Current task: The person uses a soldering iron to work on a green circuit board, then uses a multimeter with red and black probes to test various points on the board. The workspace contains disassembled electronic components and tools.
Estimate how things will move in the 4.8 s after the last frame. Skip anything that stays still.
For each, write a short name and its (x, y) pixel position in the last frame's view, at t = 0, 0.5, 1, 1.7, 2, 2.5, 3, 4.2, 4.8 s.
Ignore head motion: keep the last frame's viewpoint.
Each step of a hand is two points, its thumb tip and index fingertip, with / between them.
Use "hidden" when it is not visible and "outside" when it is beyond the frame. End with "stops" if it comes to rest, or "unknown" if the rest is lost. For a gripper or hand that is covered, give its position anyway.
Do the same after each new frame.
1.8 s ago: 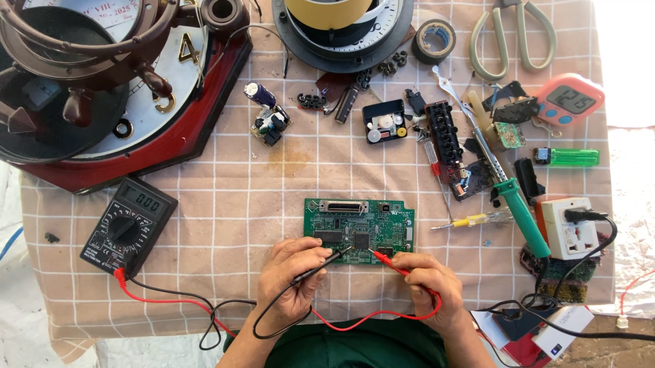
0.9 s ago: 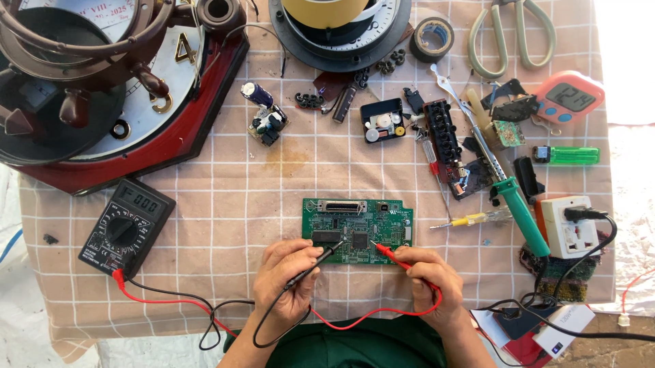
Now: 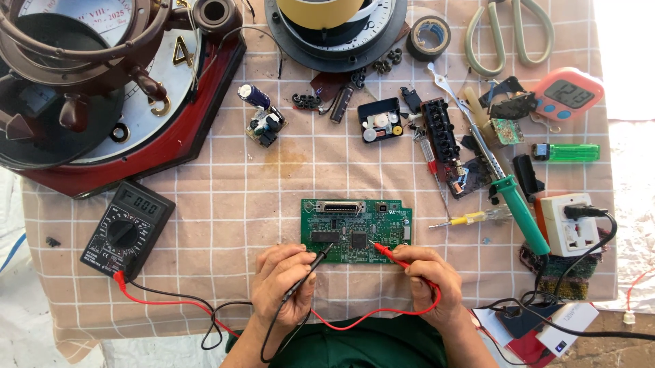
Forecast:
red multimeter probe: (391, 256) (394, 253) (395, 251) (395, 252) (397, 252) (395, 250) (393, 235) (379, 236) (368, 232)
black multimeter probe: (309, 269) (285, 259) (280, 255) (279, 235) (286, 232) (288, 233) (287, 233) (293, 240) (298, 238)
left hand: (311, 275)/(309, 270) (285, 265)/(286, 256) (283, 257)/(284, 250) (279, 240)/(280, 230) (290, 235)/(291, 227) (293, 234)/(291, 230) (291, 237)/(290, 233) (294, 246)/(294, 242) (304, 239)/(305, 234)
right hand: (418, 278)/(408, 276) (425, 276)/(415, 273) (423, 274)/(411, 269) (423, 272)/(412, 269) (425, 273)/(413, 271) (424, 271)/(412, 267) (416, 259)/(405, 256) (402, 255)/(393, 251) (383, 253)/(378, 245)

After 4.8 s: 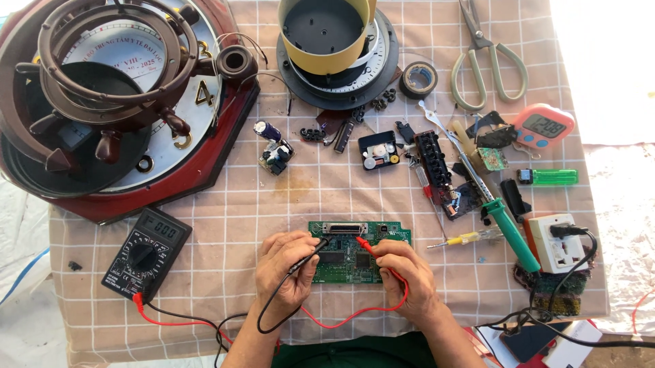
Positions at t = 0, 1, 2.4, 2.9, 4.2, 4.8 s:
red multimeter probe: (370, 249) (360, 245) (390, 241) (375, 235) (383, 239) (383, 239)
black multimeter probe: (308, 256) (293, 247) (281, 263) (294, 256) (314, 257) (314, 257)
left hand: (313, 256)/(314, 252) (302, 250)/(292, 245) (290, 273)/(283, 267) (298, 267)/(297, 263) (303, 257)/(308, 254) (302, 249)/(305, 250)
right hand: (386, 269)/(380, 262) (377, 264)/(366, 265) (406, 269)/(391, 265) (380, 257)/(366, 256) outside outside

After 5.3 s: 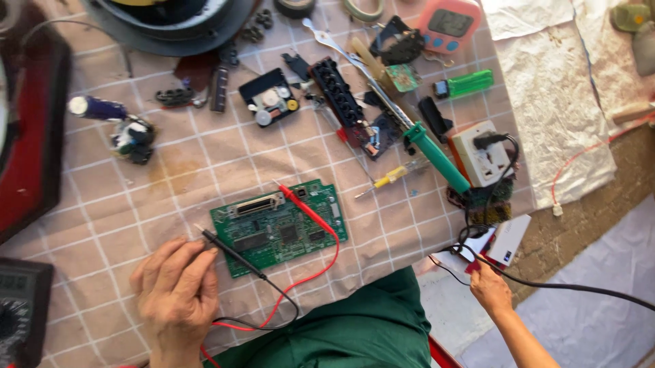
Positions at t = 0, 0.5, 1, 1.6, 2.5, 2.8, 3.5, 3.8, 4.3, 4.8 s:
red multimeter probe: (305, 209) (305, 209) (305, 209) (305, 209) (305, 209) (305, 209) (302, 212) (317, 238) (325, 240) (320, 246)
black multimeter probe: (232, 254) (232, 254) (232, 254) (232, 254) (232, 254) (232, 254) (230, 259) (215, 257) (216, 278) (223, 272)
left hand: (208, 257)/(215, 252) (203, 257)/(212, 250) (203, 254)/(211, 250) (203, 251)/(212, 250) (203, 252)/(213, 248) (204, 260)/(210, 251) (237, 280)/(252, 258) (234, 291)/(236, 272) (208, 305)/(197, 305) (228, 282)/(199, 277)
right hand: (477, 275)/(476, 256) (479, 269)/(475, 254) (474, 267)/(473, 247) (474, 267)/(475, 244) (482, 273)/(480, 263) (440, 291)/(427, 285) (333, 239)/(317, 237) (353, 265)/(338, 275) (355, 252)/(350, 257) (346, 276)/(334, 273)

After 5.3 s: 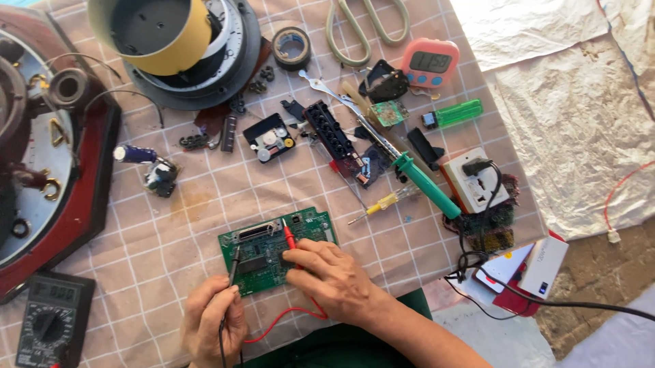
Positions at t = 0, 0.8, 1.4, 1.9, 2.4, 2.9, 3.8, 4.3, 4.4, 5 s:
red multimeter probe: (292, 243) (301, 256) (294, 247) (297, 253) (302, 260) (304, 269) (303, 263) (296, 257) (295, 249) (289, 237)
black multimeter probe: (232, 276) (230, 280) (233, 275) (232, 279) (231, 287) (229, 299) (237, 299) (250, 291) (249, 291) (227, 278)
left hand: (235, 296)/(233, 290) (233, 302)/(233, 292) (235, 301)/(238, 289) (232, 304)/(233, 296) (232, 302)/(229, 293) (223, 314)/(217, 307) (238, 309)/(236, 297) (251, 308)/(253, 294) (247, 312)/(250, 300) (228, 302)/(231, 289)
right hand: (297, 274)/(289, 275) (314, 285)/(301, 285) (301, 279)/(289, 277) (307, 285)/(292, 283) (311, 292)/(296, 286) (318, 302)/(305, 294) (327, 288)/(314, 284) (311, 287)/(300, 284) (306, 283)/(294, 277) (292, 269)/(274, 267)

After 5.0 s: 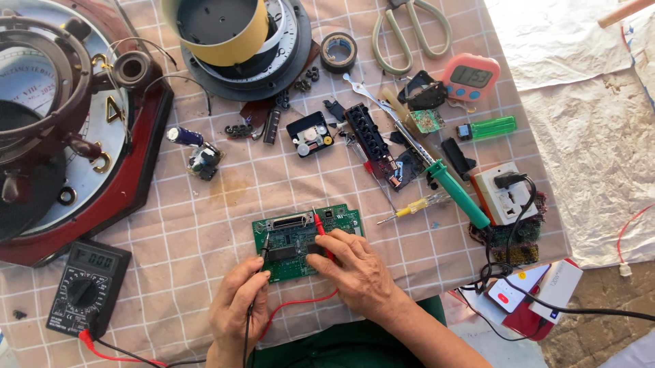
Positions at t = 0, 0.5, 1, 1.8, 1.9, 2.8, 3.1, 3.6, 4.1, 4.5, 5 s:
red multimeter probe: (321, 231) (326, 243) (326, 238) (331, 243) (331, 243) (331, 243) (331, 243) (331, 243) (331, 243) (336, 243) (337, 254)
black multimeter probe: (260, 264) (247, 266) (246, 264) (249, 269) (249, 271) (239, 274) (238, 270) (240, 273) (238, 290) (252, 291) (272, 279)
left hand: (263, 285)/(267, 274) (250, 282)/(253, 271) (248, 284)/(251, 275) (253, 280)/(256, 275) (254, 279)/(254, 274) (242, 277)/(231, 270) (238, 280)/(230, 275) (242, 275)/(232, 269) (239, 296)/(225, 286) (252, 299)/(237, 284) (274, 289)/(262, 277)
right hand: (326, 261)/(309, 256) (338, 270)/(320, 274) (327, 268)/(311, 262) (430, 349)/(413, 343) (450, 344)/(430, 336) (480, 326)/(470, 318) (497, 330)/(489, 325) (499, 317)/(494, 311) (398, 331)/(383, 326) (359, 267)/(346, 266) (359, 274)/(347, 285)

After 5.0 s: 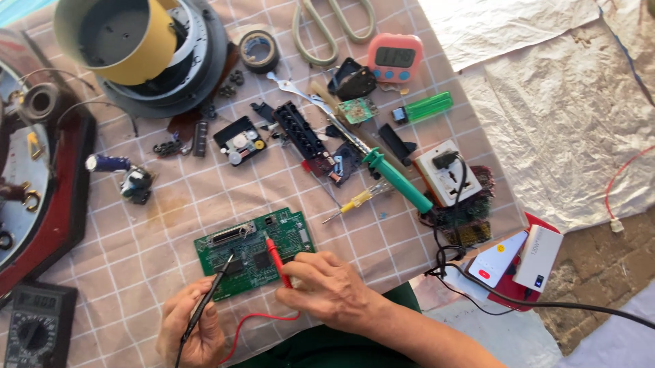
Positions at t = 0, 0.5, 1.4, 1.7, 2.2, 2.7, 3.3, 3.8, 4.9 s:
red multimeter probe: (277, 262) (268, 269) (231, 301) (234, 298) (239, 299) (241, 301) (243, 299) (231, 310) (303, 232)
black multimeter probe: (206, 298) (240, 293) (230, 287) (234, 288) (236, 295) (234, 299) (227, 303) (212, 329) (166, 288)
left hand: (209, 308)/(194, 298) (251, 291)/(249, 278) (242, 285)/(235, 282) (243, 278)/(237, 278) (247, 276)/(242, 277) (247, 280)/(244, 277) (244, 283)/(238, 279) (227, 303)/(226, 285) (171, 292)/(167, 281)
right hand: (292, 281)/(281, 294) (283, 298)/(278, 300) (456, 315)/(445, 305) (490, 310)/(488, 288) (488, 302)/(487, 311) (485, 300)/(474, 284) (458, 322)/(449, 302) (233, 320)/(217, 310) (308, 238)/(304, 241)

